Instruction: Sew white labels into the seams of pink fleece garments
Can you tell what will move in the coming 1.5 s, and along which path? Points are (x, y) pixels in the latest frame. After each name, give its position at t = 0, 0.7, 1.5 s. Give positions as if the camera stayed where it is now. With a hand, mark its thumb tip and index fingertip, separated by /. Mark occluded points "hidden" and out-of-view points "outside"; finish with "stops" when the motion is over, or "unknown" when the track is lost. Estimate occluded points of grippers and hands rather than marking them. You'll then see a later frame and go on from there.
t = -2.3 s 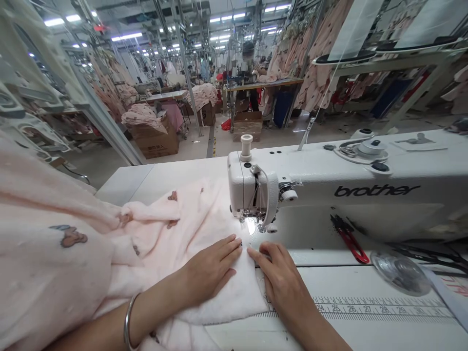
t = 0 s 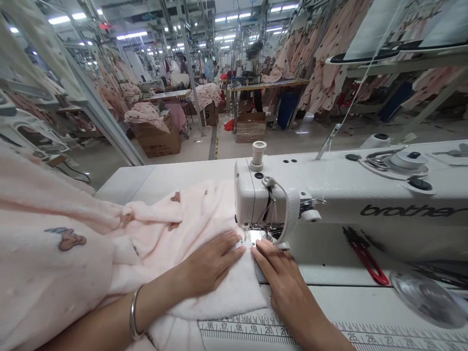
left hand: (231, 265)/(249, 250) (230, 262)/(249, 247) (233, 249)/(245, 238)

